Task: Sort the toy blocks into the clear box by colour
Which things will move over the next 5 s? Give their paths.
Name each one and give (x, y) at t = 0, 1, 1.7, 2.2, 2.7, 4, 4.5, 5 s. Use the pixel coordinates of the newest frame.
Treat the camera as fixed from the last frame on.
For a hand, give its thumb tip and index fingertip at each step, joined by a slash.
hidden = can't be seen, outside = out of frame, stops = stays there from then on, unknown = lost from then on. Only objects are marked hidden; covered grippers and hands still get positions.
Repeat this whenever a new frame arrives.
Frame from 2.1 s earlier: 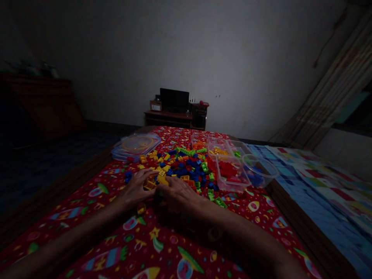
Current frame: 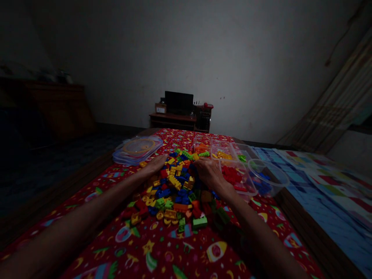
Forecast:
yellow block: (196, 157) (227, 154) hidden hidden hidden hidden hidden hidden
small yellow block: hidden hidden (173, 170) (188, 165) (219, 152) hidden hidden hidden
right hand: (198, 167)/(193, 166) (229, 150)/(228, 145) (192, 178)/(191, 172) (195, 172)/(192, 172) unknown

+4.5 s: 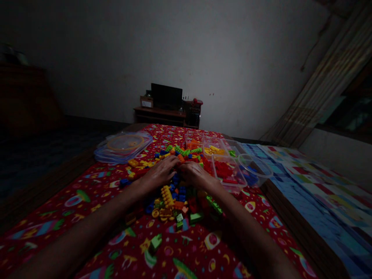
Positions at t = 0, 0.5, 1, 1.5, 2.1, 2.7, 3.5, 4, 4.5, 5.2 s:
left hand: (174, 172)/(182, 167) (175, 168)/(177, 170) (179, 165)/(179, 151) (180, 169)/(183, 166) (176, 176)/(182, 170) (179, 177)/(184, 176) outside/(230, 278) (177, 220)/(192, 220) (214, 216)/(224, 208) (193, 174)/(194, 173)
right hand: (182, 176)/(179, 173) (189, 173)/(180, 170) (182, 171)/(172, 162) (216, 155)/(213, 152) (188, 174)/(185, 171) (203, 172)/(199, 173) (242, 146)/(238, 145) (212, 154)/(209, 157) unknown

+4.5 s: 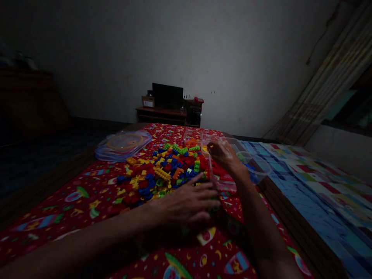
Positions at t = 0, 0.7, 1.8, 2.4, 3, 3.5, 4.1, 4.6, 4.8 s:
left hand: (207, 213)/(217, 205) (188, 171)/(190, 171) (165, 179)/(171, 165) (139, 154)/(142, 155) unknown

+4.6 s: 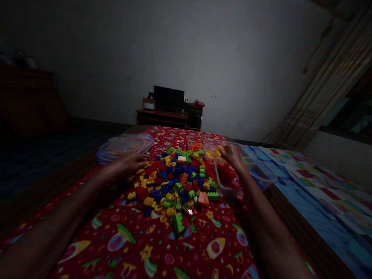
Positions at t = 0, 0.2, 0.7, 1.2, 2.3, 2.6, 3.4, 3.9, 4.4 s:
left hand: (147, 164)/(150, 159) (143, 171)/(150, 163) (157, 168)/(165, 162) (163, 163)/(166, 151) (172, 163)/(171, 162) (173, 173)/(178, 162) (172, 170)/(175, 168) (167, 165)/(171, 163) (162, 178)/(169, 171)
right hand: (220, 149)/(219, 151) (221, 147)/(220, 143) (183, 162)/(175, 155) (184, 162)/(178, 156) (213, 149)/(217, 155) (212, 152)/(215, 155) (201, 149)/(202, 157) (216, 149)/(213, 144) (202, 168)/(199, 166)

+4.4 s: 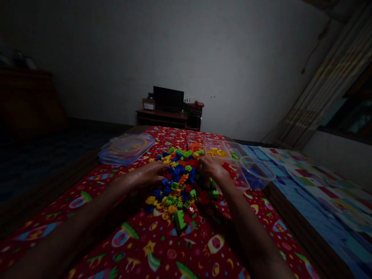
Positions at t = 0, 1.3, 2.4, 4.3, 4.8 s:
left hand: (163, 177)/(170, 170) (183, 184)/(186, 178) (172, 168)/(176, 168) (154, 162)/(157, 163) (154, 162)/(157, 163)

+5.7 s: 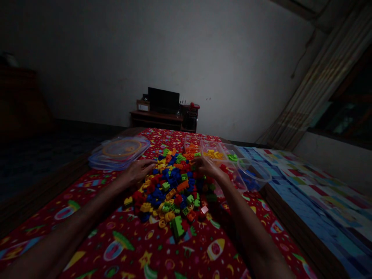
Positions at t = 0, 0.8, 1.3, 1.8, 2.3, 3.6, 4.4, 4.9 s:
left hand: (157, 166)/(158, 165) (169, 169)/(171, 165) (168, 190)/(172, 188) (174, 174)/(176, 172) (173, 173)/(176, 159) (174, 170)/(174, 163) (177, 166)/(175, 162) (176, 172)/(177, 169)
right hand: (199, 169)/(189, 163) (192, 167)/(190, 167) (205, 156)/(202, 154) (234, 143)/(231, 143) (223, 150)/(219, 148) (182, 176)/(177, 176) (191, 167)/(186, 167) (250, 159)/(245, 155)

